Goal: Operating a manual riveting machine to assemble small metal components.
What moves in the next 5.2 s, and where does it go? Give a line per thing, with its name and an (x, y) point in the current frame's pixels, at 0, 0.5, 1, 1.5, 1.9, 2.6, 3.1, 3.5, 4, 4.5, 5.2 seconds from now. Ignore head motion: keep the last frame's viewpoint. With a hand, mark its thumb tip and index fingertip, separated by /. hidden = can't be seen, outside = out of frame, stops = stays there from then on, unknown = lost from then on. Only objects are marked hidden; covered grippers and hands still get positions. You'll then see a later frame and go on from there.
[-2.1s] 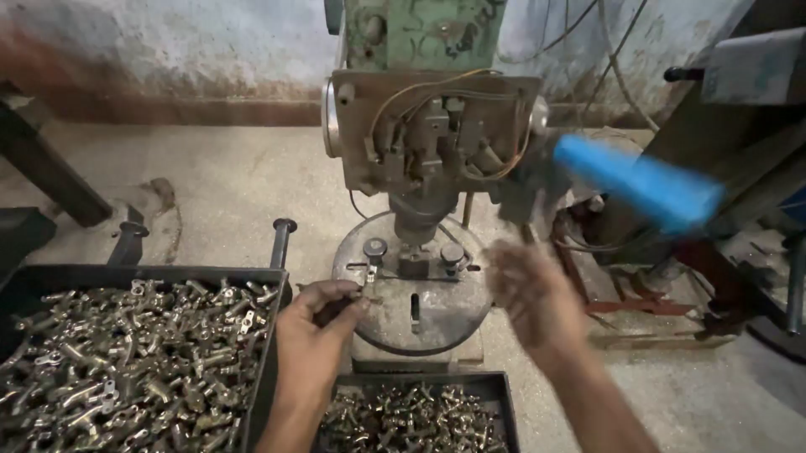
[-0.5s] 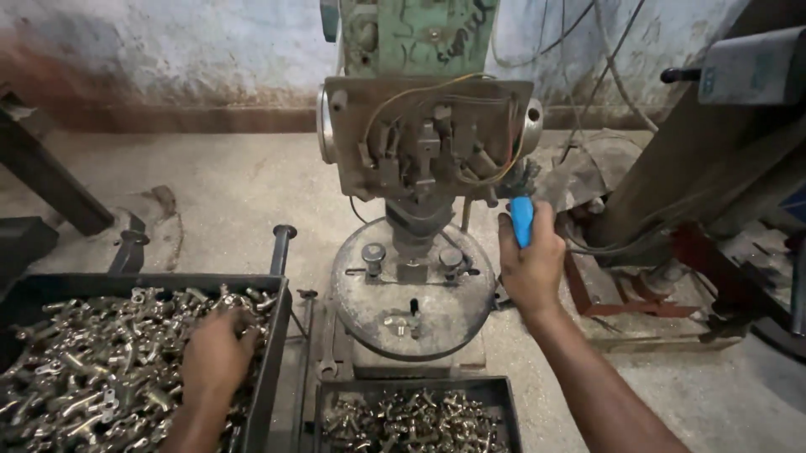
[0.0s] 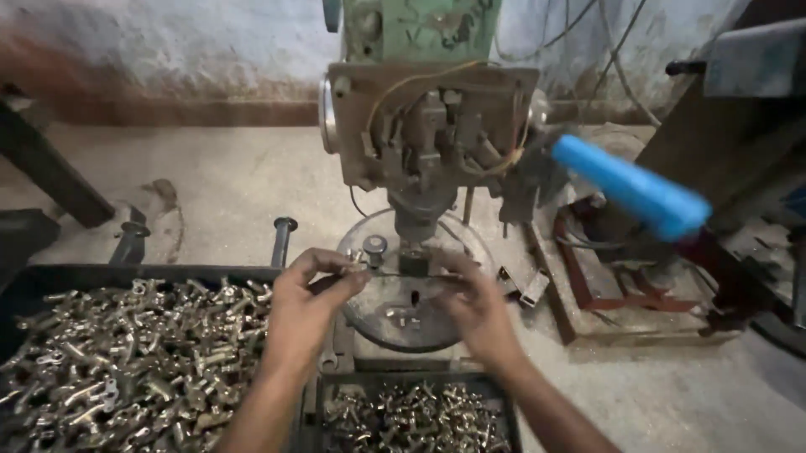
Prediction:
blue-handled machine lever: (630, 186) (630, 186) (630, 186) (578, 187) (548, 222) (613, 209) (613, 209) (613, 209) (603, 194) (547, 219) (622, 191)
small shiny metal part: (413, 254) (419, 258) (434, 305) (434, 305) (434, 305) (434, 305) hidden hidden hidden hidden hidden
small shiny metal part: (358, 259) (375, 257) (403, 254) (412, 255) (419, 257) (419, 257) (419, 257) (423, 275) (412, 295) stops
small shiny metal part: hidden hidden hidden hidden hidden hidden (340, 291) (396, 273) (419, 252) stops
left hand: (359, 282)/(354, 267) (368, 276)/(361, 270) (404, 268)/(389, 262) (409, 258)/(394, 267) (350, 268)/(338, 268) (250, 361)/(243, 354) (333, 304)/(334, 286) (392, 298)/(386, 288) (413, 262)/(392, 263) (242, 344)/(243, 339) (256, 333)/(245, 308)
right hand: (436, 291)/(438, 256) (426, 275)/(432, 265) (711, 166)/(680, 160) (584, 205)/(577, 161) (517, 232)/(523, 225) (536, 248)/(510, 238) (429, 277)/(440, 271) (436, 292)/(443, 278) (609, 195)/(623, 137) (525, 212)/(537, 212) (438, 291)/(438, 256)

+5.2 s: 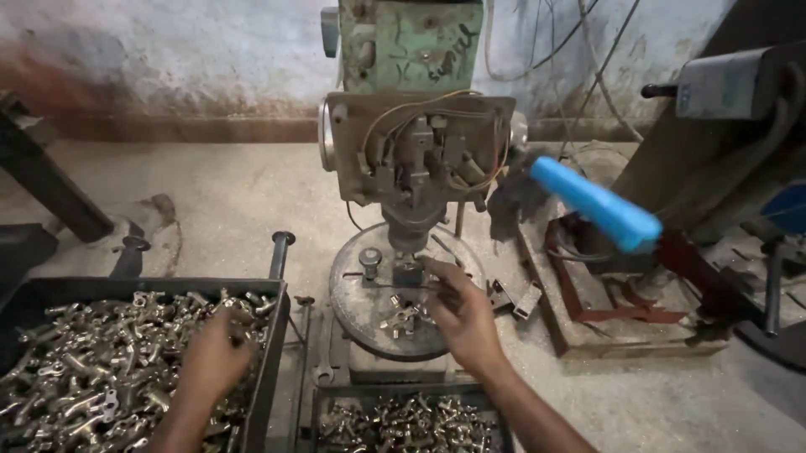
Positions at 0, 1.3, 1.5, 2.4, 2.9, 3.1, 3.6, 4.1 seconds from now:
blue-handled machine lever: (594, 204) (529, 233) (517, 234) (586, 219) (586, 219) (586, 219) (574, 214) (522, 232)
small shiny metal part: hidden hidden hidden (255, 353) (353, 302) (406, 274) (411, 263) (415, 265)
left hand: (252, 343)/(241, 319) (313, 284)/(304, 279) (251, 323)/(246, 321) (253, 372)/(261, 344) (320, 305)/(326, 294) (390, 301)/(394, 285) (406, 271)/(384, 276) (266, 341)/(264, 338)
right hand: (426, 299)/(426, 266) (518, 242)/(533, 223) (504, 240)/(524, 221) (422, 294)/(424, 267) (501, 263)/(495, 257) (589, 234)/(592, 223) (566, 228)/(583, 184) (509, 236)/(522, 227)

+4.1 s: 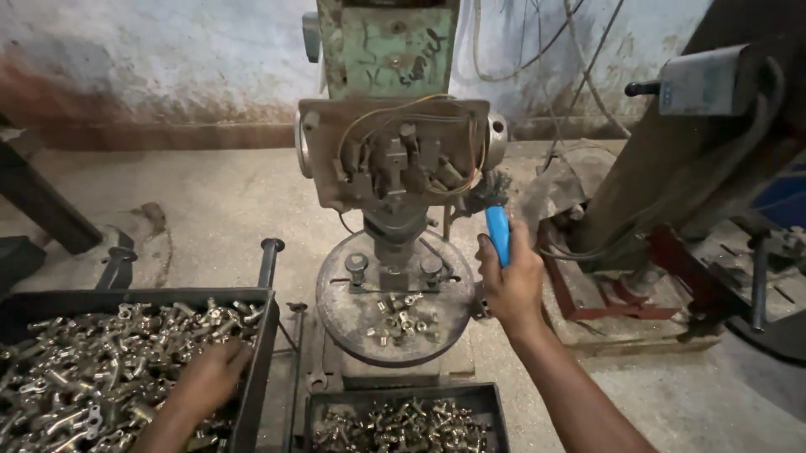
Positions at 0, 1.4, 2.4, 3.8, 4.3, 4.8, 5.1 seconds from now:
blue-handled machine lever: (499, 234) (558, 215) (494, 230) (556, 211) stops
handful of small metal parts: hidden hidden (391, 315) (391, 315) (391, 315) (379, 325) (366, 340)
left hand: (249, 351)/(247, 348) (367, 304)/(371, 287) (228, 380)/(227, 377) unknown
right hand: (486, 238)/(499, 229) (523, 236)/(520, 231) (477, 233)/(494, 229) (492, 261)/(490, 252) (537, 265)/(536, 269) (370, 343)/(372, 294) (382, 360)/(371, 313)

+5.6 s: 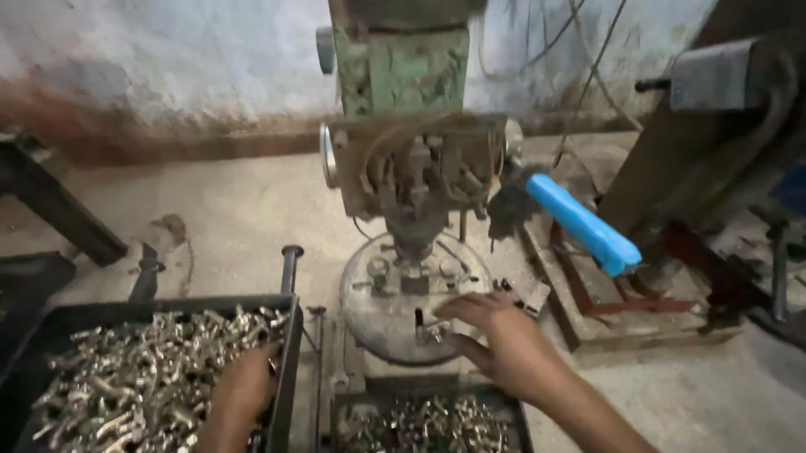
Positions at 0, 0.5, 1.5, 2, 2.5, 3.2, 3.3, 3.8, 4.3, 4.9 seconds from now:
blue-handled machine lever: (583, 224) (583, 224) (583, 224) (522, 236) (524, 255) (589, 231) (589, 231) (589, 231) (581, 211) (525, 239)
small shiny metal part: hidden hidden (406, 272) (411, 268) (411, 268) (418, 273) (416, 283) (425, 311) stops
small shiny metal part: hidden hidden hidden hidden hidden (324, 318) (347, 327) (407, 293) (415, 270) (424, 275)
left hand: (278, 370)/(281, 347) (261, 367)/(256, 358) (410, 285)/(395, 283) (261, 346)/(252, 330) (241, 342)/(242, 347) (323, 301)/(333, 297) (349, 305)/(352, 311) (414, 316)/(410, 297) (415, 281)/(388, 287) (283, 361)/(272, 352)
right hand: (456, 348)/(439, 320) (484, 356)/(477, 341) (639, 203)/(627, 191) (515, 252)/(533, 231) (527, 249)/(507, 241) (422, 298)/(431, 288) (423, 307)/(429, 302) (536, 244)/(535, 239) (610, 224)/(607, 178) (515, 241)/(531, 218)

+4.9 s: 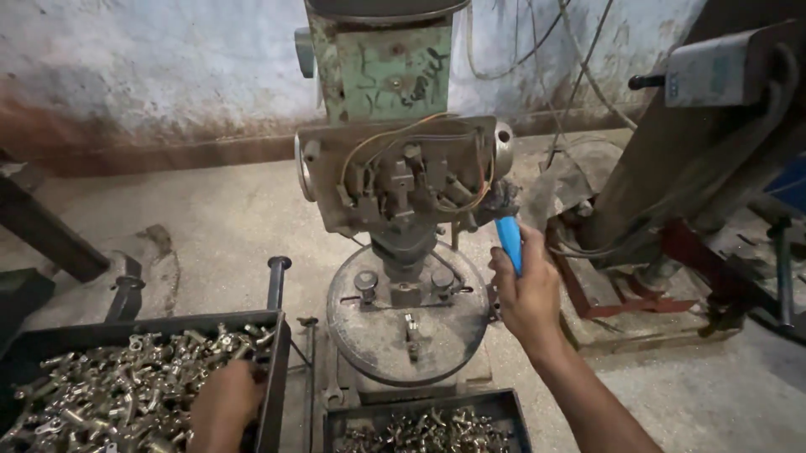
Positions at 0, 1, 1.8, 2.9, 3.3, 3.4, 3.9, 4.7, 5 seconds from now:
blue-handled machine lever: (510, 244) (583, 232) (583, 232) (556, 225) (500, 246) (505, 244) (541, 263) (578, 229) (578, 229)
small shiny metal part: (404, 287) (401, 287) (422, 322) (422, 322) (422, 322) (422, 322) (422, 322) hidden hidden
small shiny metal part: hidden (265, 322) (398, 300) (389, 284) (392, 288) (392, 288) (392, 288) (392, 288) hidden
small shiny metal part: hidden hidden hidden hidden hidden hidden hidden (300, 316) (397, 299)
left hand: (264, 380)/(252, 370) (255, 329)/(257, 319) (387, 326)/(385, 310) (390, 295)/(381, 305) (233, 348)/(223, 332) (238, 352)/(234, 336) (233, 357)/(233, 349) (307, 329)/(298, 313) (386, 321)/(385, 304)
right hand: (499, 247)/(515, 222) (412, 307)/(420, 300) (453, 332)/(451, 313) (556, 239)/(571, 187) (490, 251)/(504, 229) (487, 251)/(503, 226) (540, 238)/(493, 251) (443, 325)/(441, 302) (575, 224)/(569, 217)

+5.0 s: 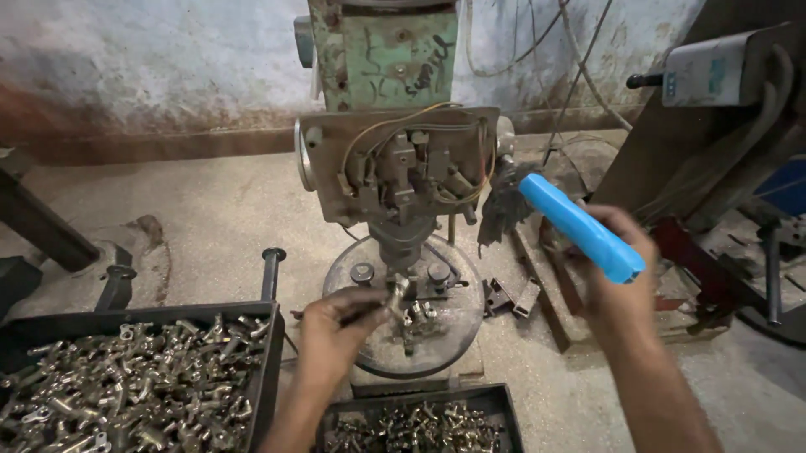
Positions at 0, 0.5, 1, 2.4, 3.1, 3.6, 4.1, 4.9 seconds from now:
blue-handled machine lever: (581, 228) (523, 241) (508, 234) (585, 231) (567, 224) (511, 240) (549, 260) (585, 229)
left hand: (386, 315)/(386, 298) (323, 291)/(317, 282) (261, 347)/(266, 312) (395, 287)/(379, 293) (404, 288)/(388, 290) (244, 368)/(233, 351) (243, 354)/(234, 335) (247, 407)/(259, 387)
right hand: (578, 222)/(572, 214) (516, 253)/(534, 225) (488, 246)/(505, 218) (669, 195)/(640, 188) (564, 232)/(577, 176) (493, 246)/(510, 221) (539, 234)/(496, 246) (421, 333)/(419, 316)

